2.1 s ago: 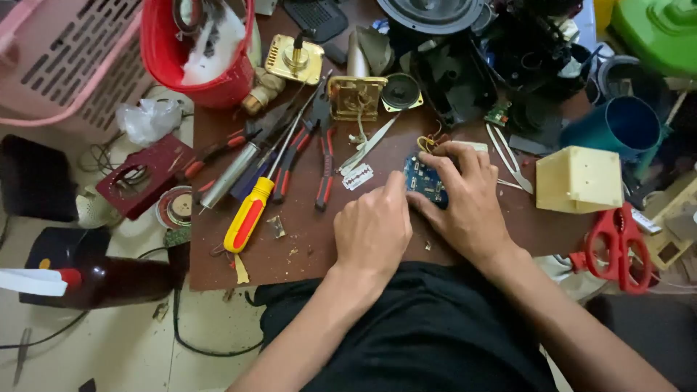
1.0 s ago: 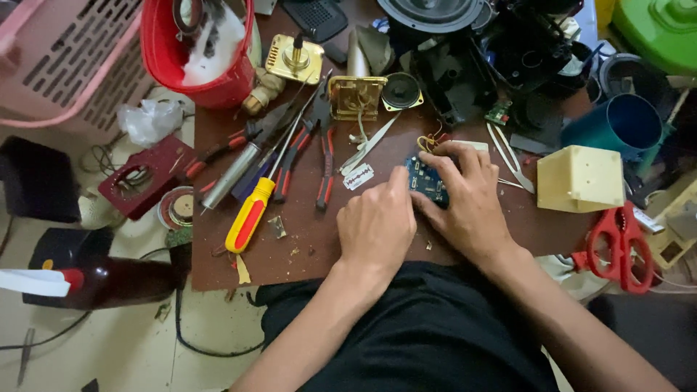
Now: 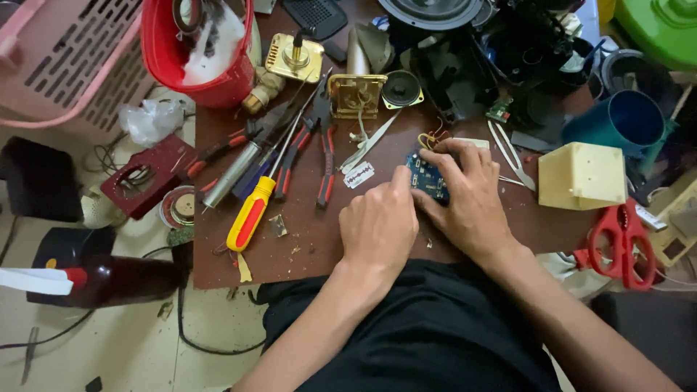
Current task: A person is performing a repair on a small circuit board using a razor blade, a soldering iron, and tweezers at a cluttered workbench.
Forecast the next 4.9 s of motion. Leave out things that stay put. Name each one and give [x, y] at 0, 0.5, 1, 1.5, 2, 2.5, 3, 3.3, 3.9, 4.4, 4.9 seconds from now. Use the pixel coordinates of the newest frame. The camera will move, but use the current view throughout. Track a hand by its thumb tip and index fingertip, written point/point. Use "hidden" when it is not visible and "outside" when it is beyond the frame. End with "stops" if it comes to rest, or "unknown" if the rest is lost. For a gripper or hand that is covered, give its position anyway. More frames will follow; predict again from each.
right hand: [414, 192]/[421, 154] [410, 194]/[420, 154] [423, 175]/[423, 153] stops

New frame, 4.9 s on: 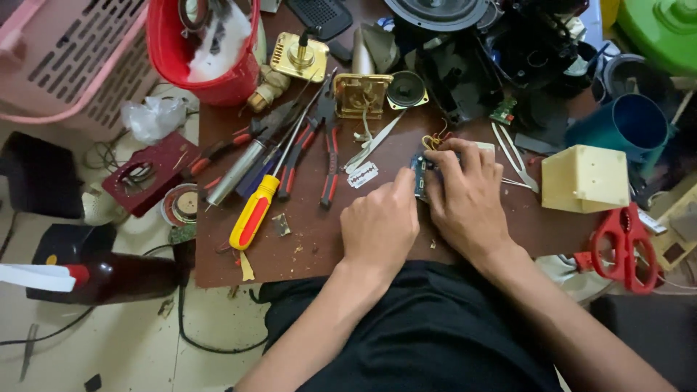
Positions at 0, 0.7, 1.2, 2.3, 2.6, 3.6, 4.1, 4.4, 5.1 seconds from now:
blue circuit board: [421, 174] [432, 176] stops
left hand: [407, 192]/[407, 181] [406, 176]/[404, 176] [411, 175]/[395, 179] [414, 178]/[398, 180] [416, 180]/[397, 182] [414, 171]/[395, 175] [413, 175]/[395, 178] [414, 177]/[396, 182] [412, 171]/[394, 177]
right hand: [431, 175]/[428, 157] [415, 199]/[435, 147] stops

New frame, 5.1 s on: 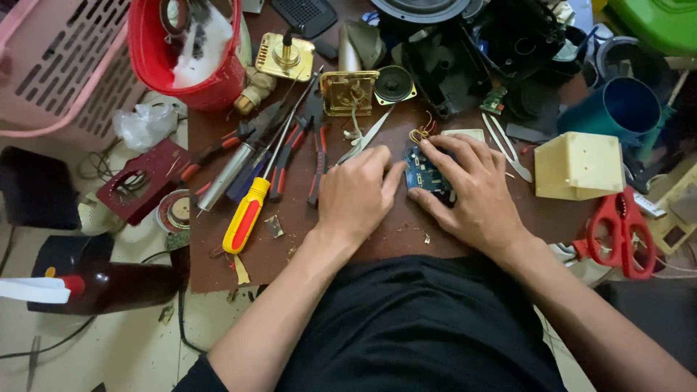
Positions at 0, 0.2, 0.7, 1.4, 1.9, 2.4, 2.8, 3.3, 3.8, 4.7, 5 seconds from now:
double-edge razor blade: hidden hidden [363, 165] [363, 165] hidden hidden hidden hidden [366, 161] [376, 161] [379, 161]
left hand: [402, 167]/[384, 174] [403, 167]/[385, 176] [338, 146]/[342, 138] [347, 129]/[345, 127] [394, 167]/[393, 159] [407, 178]/[403, 179] [408, 173]/[400, 175] [375, 127]/[381, 114] [366, 170]/[366, 162] [364, 162]/[366, 160] [378, 155]/[380, 136]
right hand: [413, 194]/[418, 143] [412, 193]/[419, 143] [410, 198]/[428, 139] [410, 196]/[427, 143] [411, 195]/[425, 145] [412, 197]/[423, 146] [413, 198]/[424, 147] [409, 197]/[424, 144] [410, 198]/[424, 142] [409, 197]/[425, 142] [414, 189]/[431, 137]

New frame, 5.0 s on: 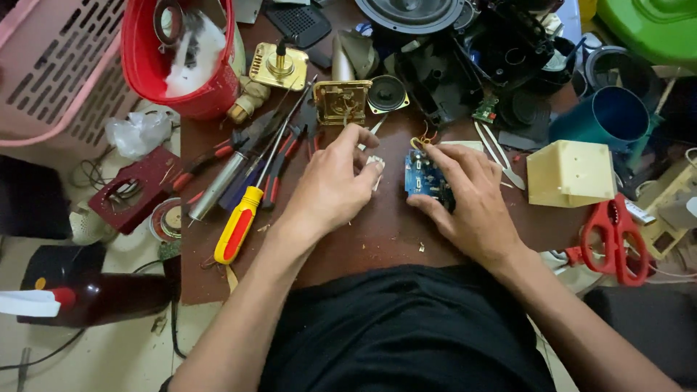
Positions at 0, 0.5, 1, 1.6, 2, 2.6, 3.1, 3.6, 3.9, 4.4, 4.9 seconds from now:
double-edge razor blade: [375, 170] [400, 173] [401, 173] hidden hidden hidden hidden hidden hidden hidden hidden
left hand: [374, 164]/[375, 145] [394, 175]/[397, 171] [393, 173]/[399, 178] [397, 177]/[398, 186] [397, 174]/[397, 178] [398, 180]/[395, 179] [400, 179]/[397, 180] [399, 180]/[395, 181] [398, 183]/[396, 183] [398, 171]/[399, 173] [398, 170]/[398, 178]
right hand: [409, 197]/[426, 146] [412, 200]/[421, 151] stops

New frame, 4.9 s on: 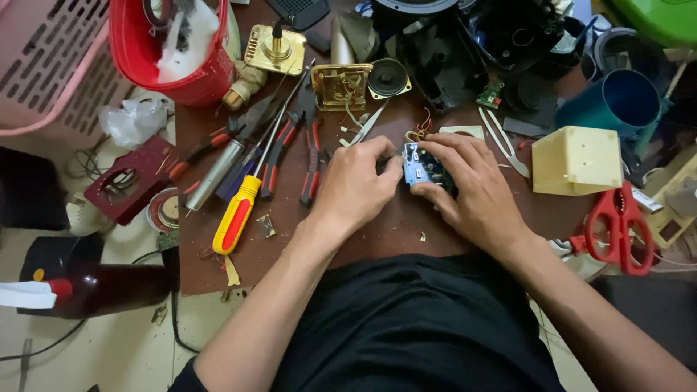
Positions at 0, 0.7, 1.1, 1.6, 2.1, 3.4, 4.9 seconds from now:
double-edge razor blade: hidden hidden [400, 163] [400, 159] [403, 168] [385, 152] hidden
left hand: [397, 158]/[398, 166] [397, 159]/[396, 170] [397, 162]/[398, 171] [398, 160]/[399, 170] [400, 166]/[399, 174] [387, 160]/[394, 155] [391, 172]/[399, 154]
right hand: [411, 189]/[418, 142] [412, 185]/[418, 141] [411, 186]/[419, 141] [410, 186]/[418, 140] [410, 186]/[419, 140] [414, 184]/[428, 133] [454, 203]/[461, 204]

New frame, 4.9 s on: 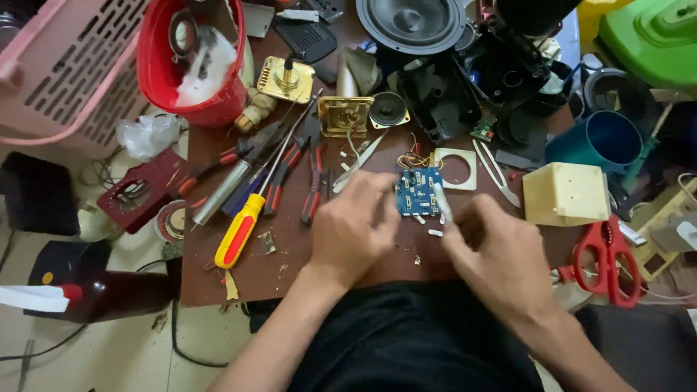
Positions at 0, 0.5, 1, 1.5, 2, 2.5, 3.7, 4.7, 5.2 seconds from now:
slim metal tweezers: [442, 203] [393, 198] [391, 193] [382, 200] [385, 211] [387, 214] hidden hidden hidden
left hand: [388, 198]/[396, 183] [402, 189]/[404, 174] [405, 185]/[406, 173] [402, 189]/[401, 178] [407, 204]/[404, 194] [403, 207]/[401, 205] [397, 208]/[393, 212] [396, 213]/[391, 218] [395, 212]/[391, 219]
right hand: [446, 229]/[453, 230] [420, 205]/[438, 169] [402, 216]/[417, 156] [401, 216]/[414, 166] [403, 220]/[413, 168] [403, 220]/[417, 168] [404, 214]/[412, 169] stops

